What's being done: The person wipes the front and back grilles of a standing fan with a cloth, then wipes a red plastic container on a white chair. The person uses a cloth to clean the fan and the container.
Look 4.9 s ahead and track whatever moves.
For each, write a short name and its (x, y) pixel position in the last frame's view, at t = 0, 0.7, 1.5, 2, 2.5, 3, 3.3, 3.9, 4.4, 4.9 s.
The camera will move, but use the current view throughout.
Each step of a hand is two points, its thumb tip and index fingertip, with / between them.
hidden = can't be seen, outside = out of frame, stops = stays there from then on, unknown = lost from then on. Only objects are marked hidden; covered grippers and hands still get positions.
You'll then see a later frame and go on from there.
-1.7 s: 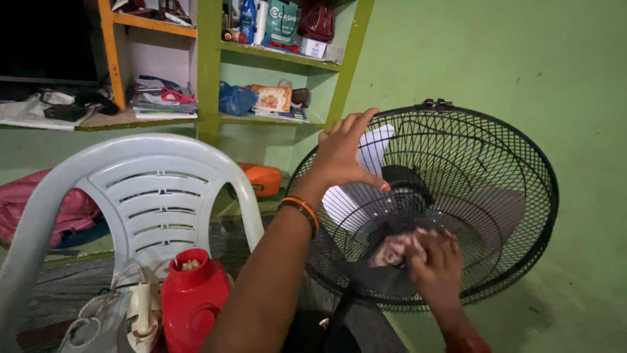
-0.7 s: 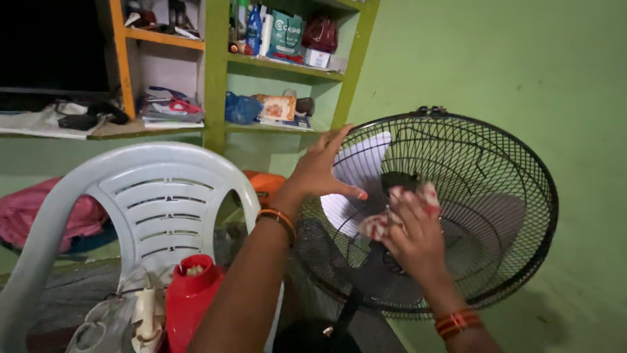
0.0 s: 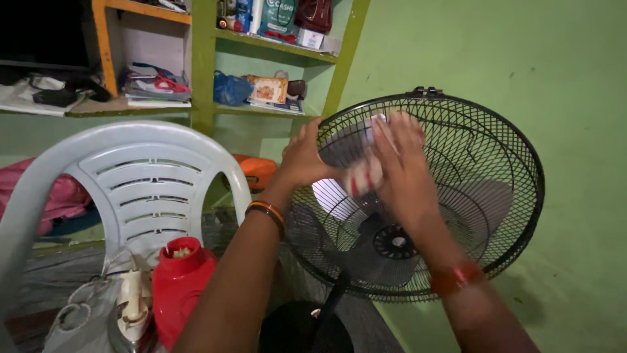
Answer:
red and white striped cloth: (370, 167) (390, 228) (370, 188) (351, 183) (385, 227) (369, 231) (308, 153) (385, 246) (322, 212) (315, 213)
left hand: (350, 180)/(320, 115) (347, 183)/(318, 119) (328, 194)/(285, 150) (326, 191)/(284, 149) (324, 192)/(284, 151) (325, 193)/(285, 151) (314, 197)/(284, 153) (316, 196)/(283, 153) (309, 195)/(282, 153) (304, 217)/(281, 157)
right hand: (380, 167)/(376, 136) (391, 241)/(382, 222) (365, 192)/(363, 160) (352, 196)/(339, 171) (393, 244)/(372, 222) (361, 250)/(352, 219) (301, 171)/(294, 143) (389, 262)/(374, 241) (320, 230)/(309, 204) (314, 228)/(308, 206)

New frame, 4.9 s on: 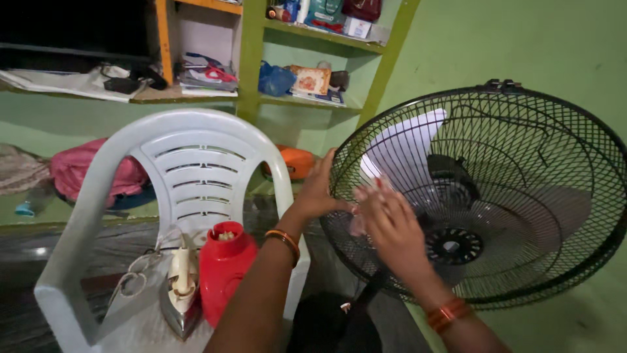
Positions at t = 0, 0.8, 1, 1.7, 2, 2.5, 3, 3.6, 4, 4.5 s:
red and white striped cloth: (368, 206) (412, 226) (332, 186) (421, 239) (468, 275) (332, 209) (396, 293) (403, 280) (440, 264) (429, 283)
left hand: (352, 209)/(332, 148) (354, 210)/(328, 154) (347, 201)/(326, 160) (354, 219)/(323, 168) (355, 220)/(321, 171) (313, 191)/(323, 184) (355, 232)/(321, 180) (352, 231)/(320, 181) (351, 230)/(320, 181) (349, 230)/(327, 181)
right hand: (366, 221)/(362, 199) (407, 237)/(397, 214) (340, 198)/(329, 173) (429, 251)/(415, 238) (469, 288)/(458, 266) (335, 232)/(328, 209) (393, 319)/(387, 301) (405, 285)/(397, 263) (433, 271)/(427, 258) (435, 302)/(427, 275)

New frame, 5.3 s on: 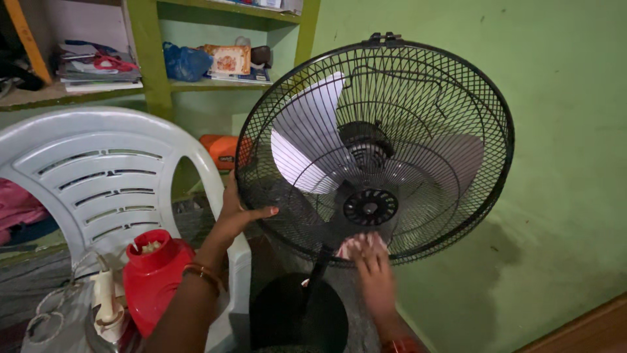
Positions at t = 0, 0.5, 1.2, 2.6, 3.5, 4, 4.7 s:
red and white striped cloth: (361, 246) (395, 180) (476, 115) (435, 144) (532, 164) (405, 222) (431, 236)
left hand: (277, 212)/(233, 169) (426, 160)/(439, 87) (425, 92)/(412, 67) (416, 91)/(404, 67) (417, 91)/(405, 63) (414, 87)/(403, 56) (427, 88)/(416, 60)
right hand: (370, 268)/(353, 242) (401, 194)/(397, 173) (463, 132)/(476, 91) (431, 137)/(450, 102) (541, 152)/(544, 143) (412, 210)/(413, 196) (455, 216)/(451, 216)

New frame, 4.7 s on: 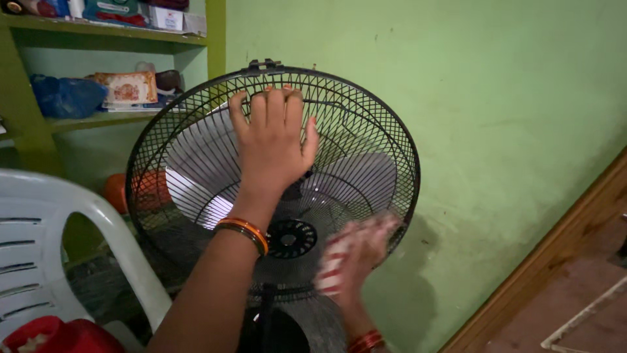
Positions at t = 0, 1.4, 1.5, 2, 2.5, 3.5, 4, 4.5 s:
red and white striped cloth: (348, 253) (394, 245) (385, 263) (279, 327) (298, 182) (315, 130) (257, 240) (213, 126)
left hand: (308, 121)/(292, 96) (308, 125)/(294, 104) (307, 124)/(292, 103) (305, 126)/(289, 102) (286, 124)/(283, 100) (198, 110)/(181, 105) (185, 114)/(177, 104) (178, 124)/(175, 121)
right hand: (366, 229)/(360, 231) (391, 197)/(413, 181) (375, 233)/(392, 215) (311, 292)/(317, 268) (291, 189)/(297, 167) (303, 116)/(327, 81) (270, 224)/(269, 204) (212, 107)/(224, 75)

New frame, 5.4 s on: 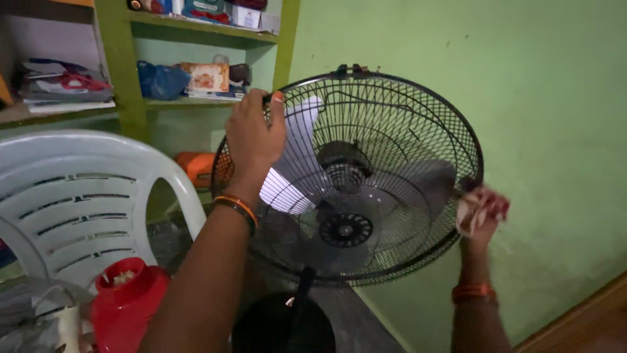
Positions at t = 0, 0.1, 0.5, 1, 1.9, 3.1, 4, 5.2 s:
red and white striped cloth: (480, 210) (475, 235) (343, 291) (292, 219) (260, 219) (124, 290) (86, 291) (173, 268)
left hand: (278, 98)/(267, 100) (279, 97)/(268, 100) (280, 103)/(264, 87) (270, 123)/(257, 89) (227, 205)/(234, 192) (162, 352)/(143, 323) outside outside/(116, 345)
right hand: (471, 197)/(475, 200) (460, 220)/(464, 223) (331, 295)/(335, 290) (303, 202)/(295, 223) (260, 243)/(252, 225) (109, 318)/(111, 283) (78, 308)/(79, 290) (182, 272)/(166, 262)

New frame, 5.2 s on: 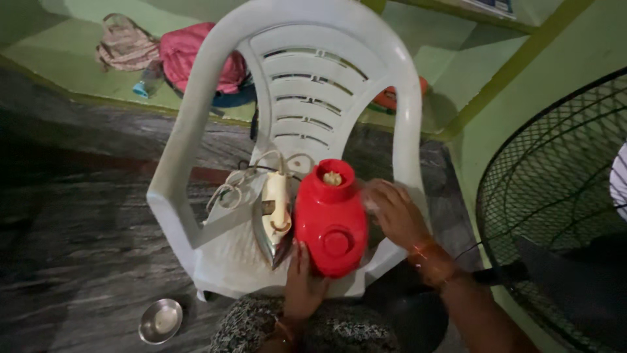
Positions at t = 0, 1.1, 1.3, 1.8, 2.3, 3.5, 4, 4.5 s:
red and white striped cloth: (372, 202) (285, 163) (274, 156) (266, 175) (260, 192) (313, 211) (345, 201) (363, 224)
left hand: (329, 276)/(302, 240) (300, 260)/(271, 236) (295, 252)/(268, 231) (297, 253)/(275, 235) (294, 255)/(281, 240) (302, 259)/(293, 232) (321, 241)/(307, 203) (311, 226)/(312, 207)
right hand: (379, 211)/(369, 192) (280, 167)/(279, 156) (272, 169)/(265, 157) (246, 220)/(252, 215) (255, 216)/(254, 203) (319, 235)/(318, 221) (360, 187)/(361, 185) (362, 250)/(357, 238)

